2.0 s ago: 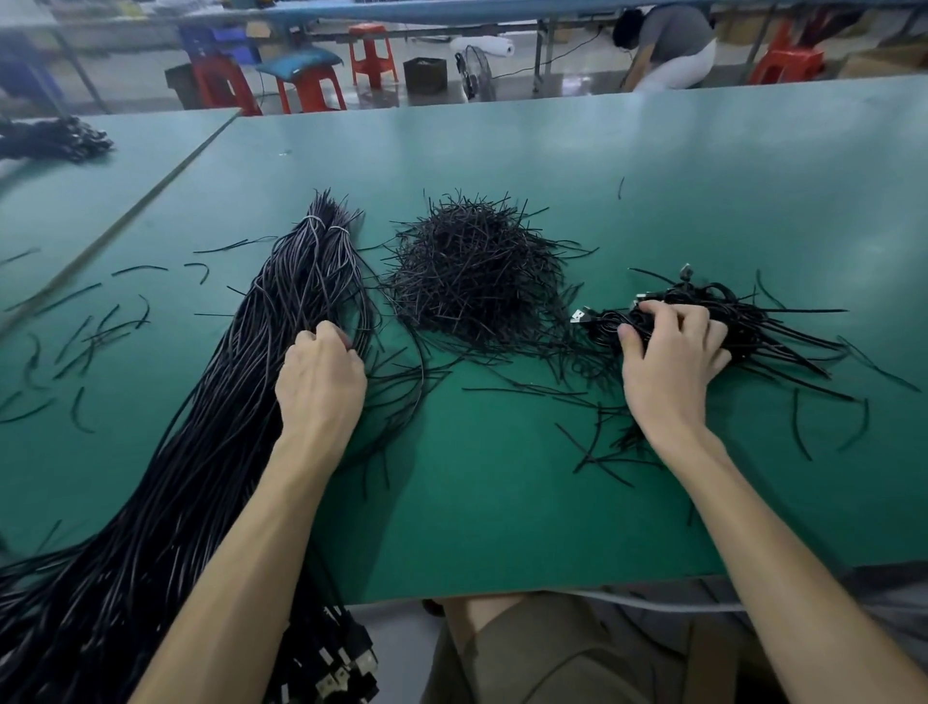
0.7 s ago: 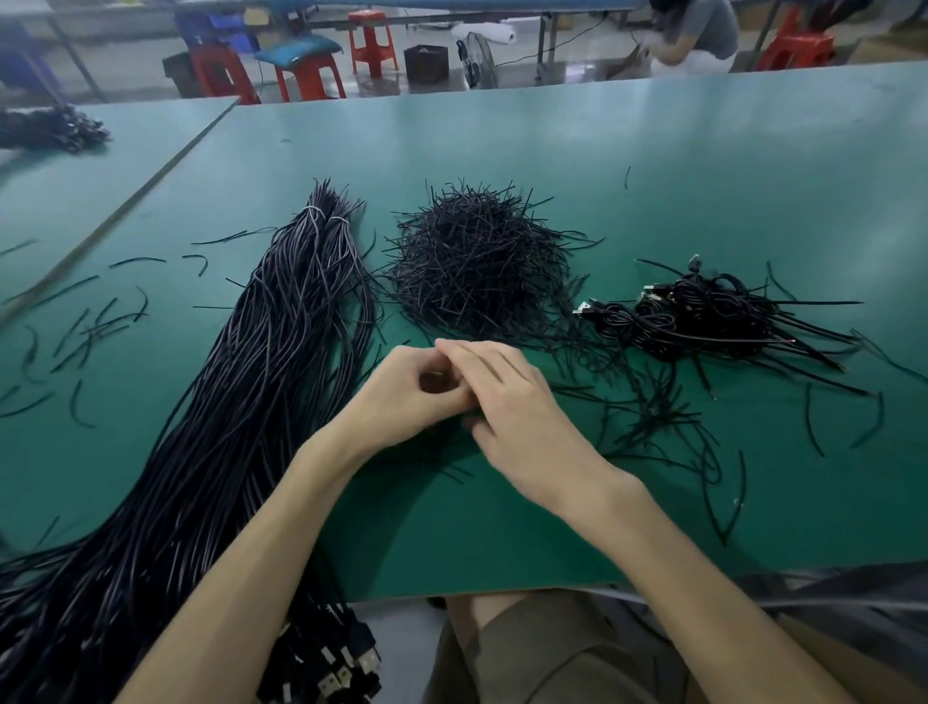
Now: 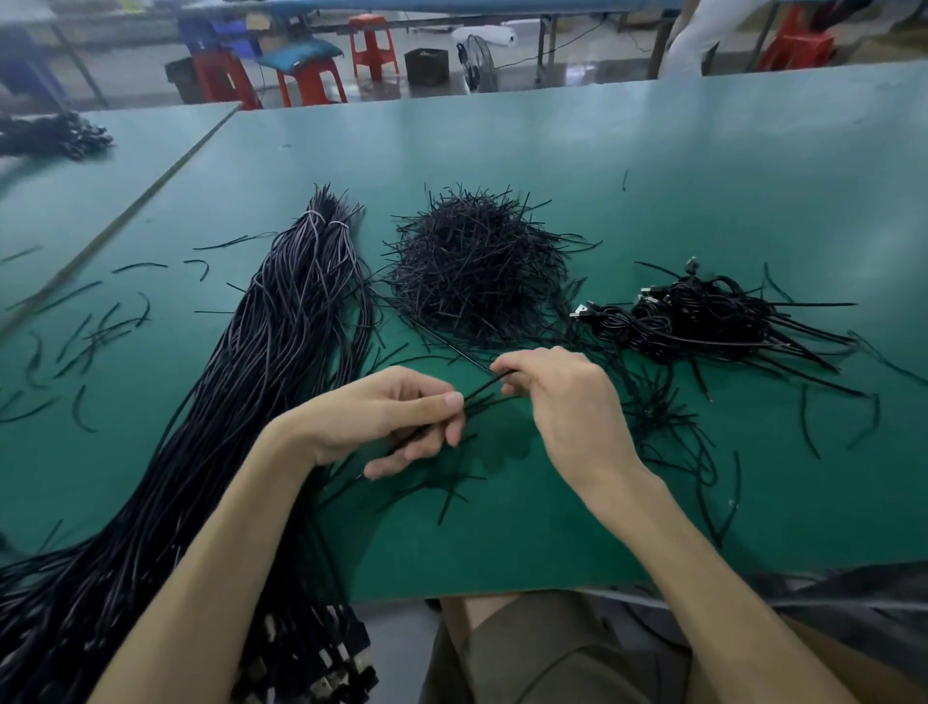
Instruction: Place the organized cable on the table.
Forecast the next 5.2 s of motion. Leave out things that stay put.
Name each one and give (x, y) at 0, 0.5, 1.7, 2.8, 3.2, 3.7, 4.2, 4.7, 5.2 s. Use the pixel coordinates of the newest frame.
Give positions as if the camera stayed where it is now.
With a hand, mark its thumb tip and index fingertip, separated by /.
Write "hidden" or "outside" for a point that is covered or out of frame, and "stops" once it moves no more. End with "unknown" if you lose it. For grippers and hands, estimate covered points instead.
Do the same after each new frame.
black USB cable: (481, 389) (507, 383) (434, 394) (465, 384) (436, 354) (460, 371) (431, 351) (398, 362) (442, 363)
left hand: (463, 404)/(446, 441) (442, 402)/(445, 427) (364, 296)/(371, 342) (477, 388)/(454, 435) (431, 336)/(477, 330) (471, 371)/(465, 427) (444, 353)/(477, 354) (379, 314)/(404, 322) (433, 345)/(459, 375)
right hand: (528, 379)/(498, 368) (563, 362)/(553, 321) (473, 381)/(530, 424) (472, 347)/(514, 395) (450, 363)/(468, 418) (477, 379)/(494, 391) (468, 346)/(457, 364) (413, 369)/(428, 384) (434, 399)/(441, 379)

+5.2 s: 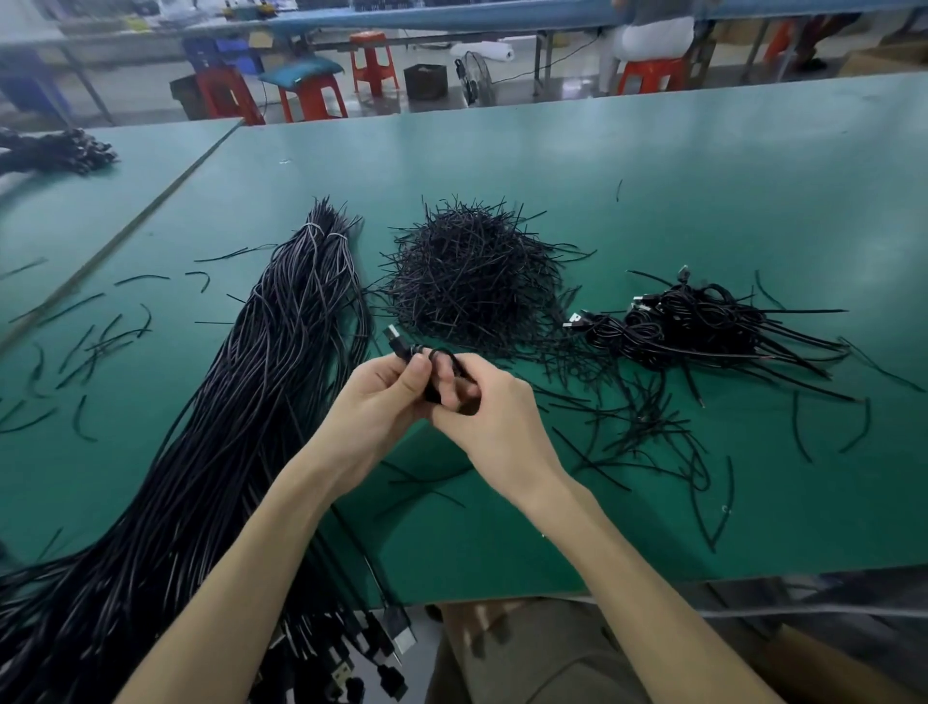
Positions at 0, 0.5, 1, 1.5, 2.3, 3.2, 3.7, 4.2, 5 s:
black USB cable: (436, 370) (445, 381) (447, 409) (475, 400) (414, 349) (417, 351) (418, 353) (420, 353) (443, 367)
short black twist tie: hidden hidden hidden hidden hidden (498, 385) (496, 389) (501, 394) (435, 385)
left hand: (428, 353)/(453, 382) (457, 391)/(456, 390) (476, 409)/(457, 405) (470, 403)/(465, 416) (389, 349)/(403, 384) (392, 351)/(407, 384) (395, 353)/(410, 386) (399, 353)/(412, 387) (420, 358)/(411, 399)
right hand: (430, 406)/(436, 387) (478, 396)/(469, 397) (507, 415)/(480, 419) (487, 407)/(476, 394) (528, 383)/(535, 384) (525, 383)/(529, 389) (521, 391)/(523, 396) (517, 386)/(519, 388) (438, 388)/(452, 378)

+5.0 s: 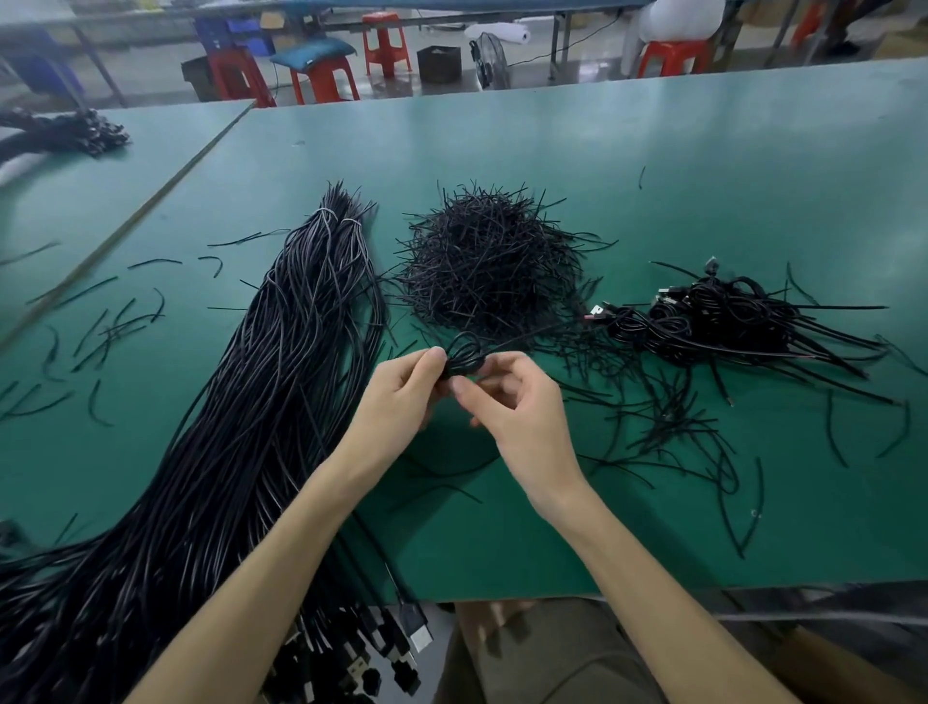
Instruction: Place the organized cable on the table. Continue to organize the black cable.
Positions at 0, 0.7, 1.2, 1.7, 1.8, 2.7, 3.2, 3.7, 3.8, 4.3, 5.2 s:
black USB cable: (461, 359) (456, 375) (463, 371) (467, 385) (460, 378) (489, 361) (482, 354) (470, 363) (471, 362) (457, 374) (461, 362)
short black twist tie: (452, 377) (442, 389) (449, 385) (466, 381) (463, 382) (473, 368) (485, 366) (468, 374) stops
left hand: (438, 349)/(428, 391) (432, 363)/(417, 408) (438, 348)/(427, 404) (455, 360)/(472, 347) (448, 365)/(468, 337) (453, 365)/(464, 347) (466, 364)/(476, 337) (459, 371)/(466, 335) (466, 377)/(480, 344) (407, 326)/(457, 345) (458, 355)/(451, 366)
right hand: (456, 380)/(471, 370) (434, 395)/(440, 386) (459, 390)/(461, 396) (479, 378)/(477, 389) (476, 383)/(476, 393) (480, 377)/(468, 384) (490, 374)/(485, 386) (468, 382)/(468, 397) stops

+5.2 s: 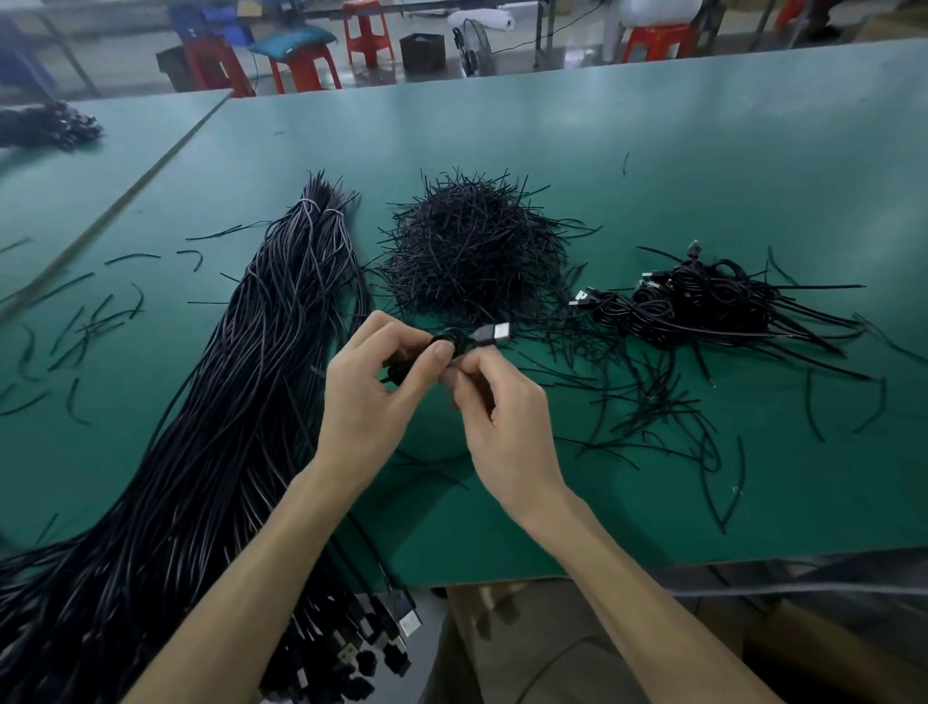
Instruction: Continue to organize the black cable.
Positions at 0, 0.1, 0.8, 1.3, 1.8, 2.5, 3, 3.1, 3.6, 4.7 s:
black USB cable: (442, 347) (438, 348) (437, 357) (554, 303) (674, 276) (690, 285) stops
black USB cable: hidden hidden hidden hidden hidden (412, 341) (454, 400) (439, 416) (431, 396) (440, 469)
left hand: (442, 342)/(436, 354) (440, 340)/(434, 359) (445, 365)/(450, 334) (390, 338)/(377, 326) (344, 359)/(324, 358) (450, 384)/(455, 389) (431, 421)/(425, 463) (409, 445)/(378, 498) (427, 392)/(406, 444) (445, 504)/(415, 556)
right hand: (450, 369)/(455, 391) (449, 372)/(454, 393) (464, 370)/(458, 338) (571, 322)/(581, 293) (688, 293)/(708, 266) (492, 395)/(463, 313) (479, 379)/(484, 384) (485, 373)/(488, 381) (445, 391)/(445, 403) (423, 440)/(377, 414)

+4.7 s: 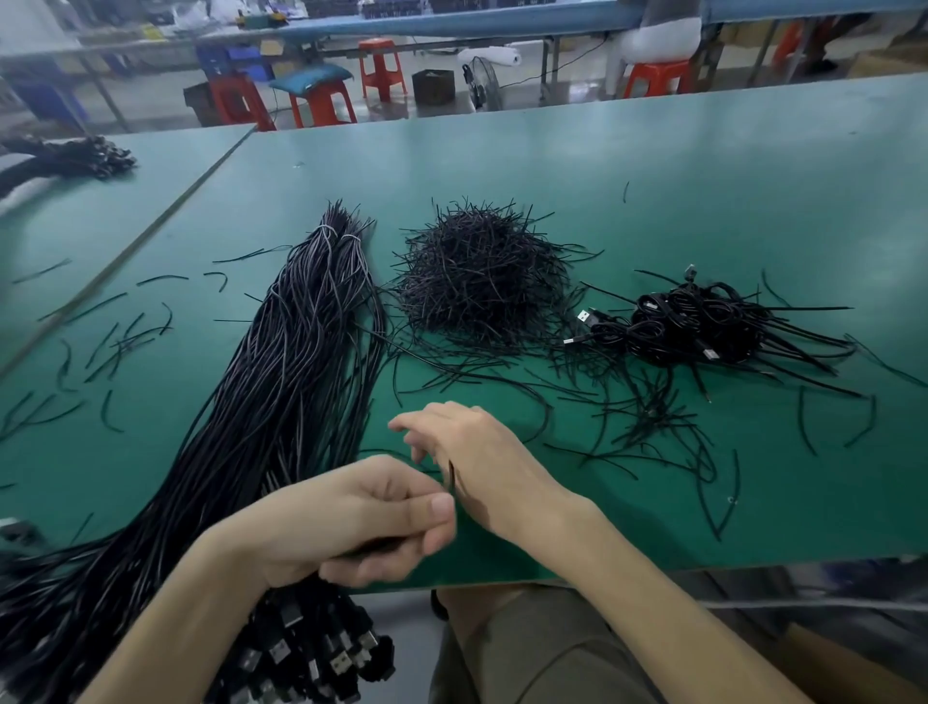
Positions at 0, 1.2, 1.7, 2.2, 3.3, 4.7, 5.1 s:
black USB cable: (450, 473) (505, 360) (457, 354) (418, 387) (441, 373) (417, 372) (465, 385)
left hand: (454, 503)/(426, 550) (506, 330)/(509, 378) (377, 323)/(388, 340) (349, 287)/(360, 309) (433, 343)/(486, 347) (399, 332)/(376, 378) (457, 381)/(431, 417)
right hand: (433, 448)/(391, 423) (524, 361)/(511, 346) (525, 375)/(506, 390) (488, 424)/(485, 447) (458, 411)/(456, 432) (456, 411)/(483, 451) (501, 371)/(506, 418)

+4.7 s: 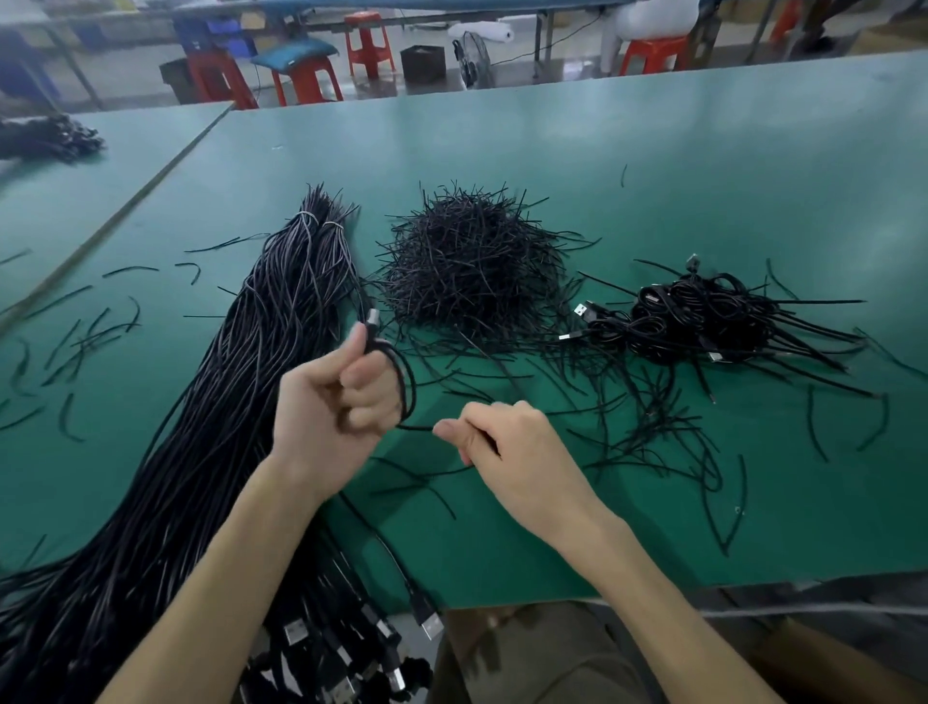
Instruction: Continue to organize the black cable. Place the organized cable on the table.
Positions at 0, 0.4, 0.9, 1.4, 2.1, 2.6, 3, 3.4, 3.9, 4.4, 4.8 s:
black USB cable: (400, 377) (454, 390) (433, 385) (442, 382) (457, 394) (450, 391) (473, 377) (475, 366) (439, 346) (409, 334) (411, 337)
left hand: (380, 334)/(354, 386) (445, 385)/(417, 424) (436, 364)/(465, 375) (414, 346)/(422, 392) (457, 375)/(466, 414) (447, 375)/(452, 383) (471, 366)/(462, 382) (460, 357)/(441, 383) (427, 337)/(421, 367) (391, 322)/(406, 354) (397, 326)/(411, 358)
right hand: (443, 419)/(473, 461) (493, 375)/(499, 424) (449, 415)/(444, 427) (434, 429)/(446, 387) (453, 420)/(452, 368) (468, 404)/(457, 381) (505, 379)/(480, 377) (486, 376)/(487, 351) (489, 368)/(494, 327) (482, 380)/(494, 387) (488, 370)/(498, 377)

